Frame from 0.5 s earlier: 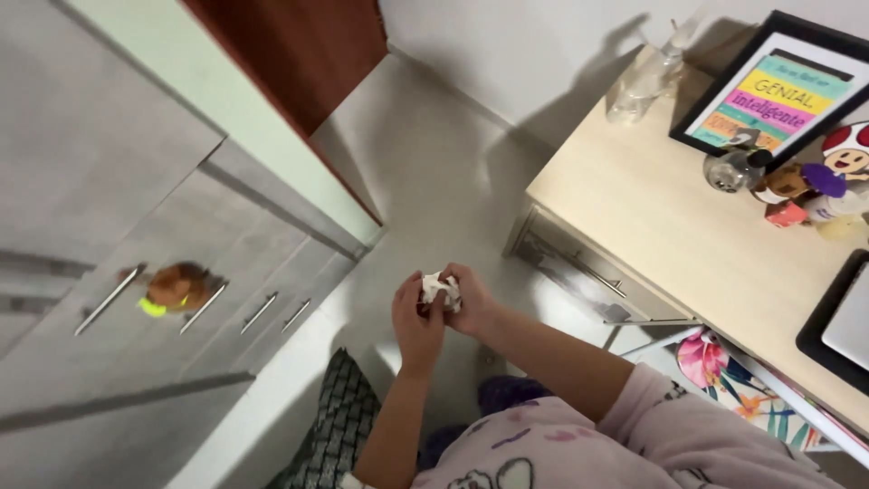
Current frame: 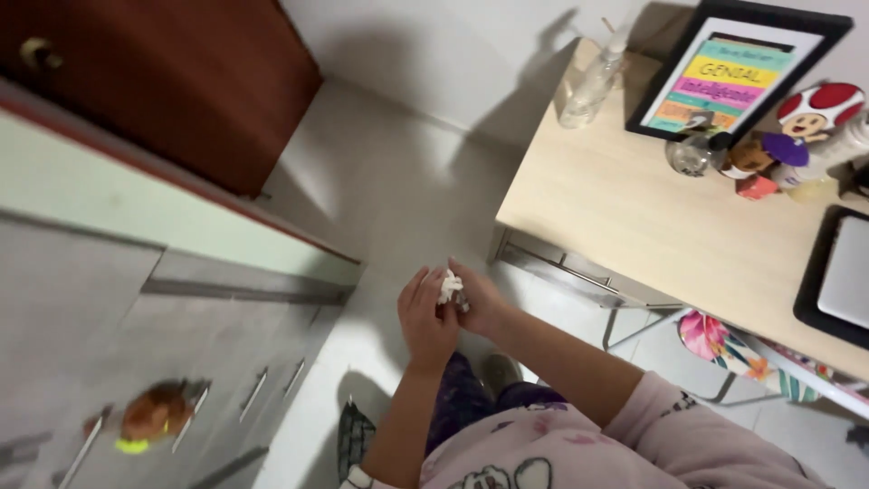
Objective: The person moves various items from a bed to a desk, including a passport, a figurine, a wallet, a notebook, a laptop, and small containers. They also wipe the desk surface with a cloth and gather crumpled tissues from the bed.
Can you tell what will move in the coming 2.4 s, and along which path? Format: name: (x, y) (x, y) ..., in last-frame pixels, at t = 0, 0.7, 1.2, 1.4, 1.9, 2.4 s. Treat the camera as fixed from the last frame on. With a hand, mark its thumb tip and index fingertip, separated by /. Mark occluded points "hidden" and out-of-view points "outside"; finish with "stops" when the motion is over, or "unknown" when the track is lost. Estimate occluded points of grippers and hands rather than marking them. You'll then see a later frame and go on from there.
crumpled white tissue: (452, 289) (471, 218) (509, 180) (526, 167) hidden hidden
left hand: (451, 290)/(448, 275) (469, 211)/(470, 191) (516, 166)/(487, 137) (512, 142)/(512, 150) (518, 166)/(546, 178) (544, 135)/(549, 138)
right hand: (440, 255)/(435, 279) (468, 202)/(468, 201) (503, 139)/(497, 165) (515, 143)/(514, 154) (516, 152)/(521, 174) (559, 146)/(564, 150)

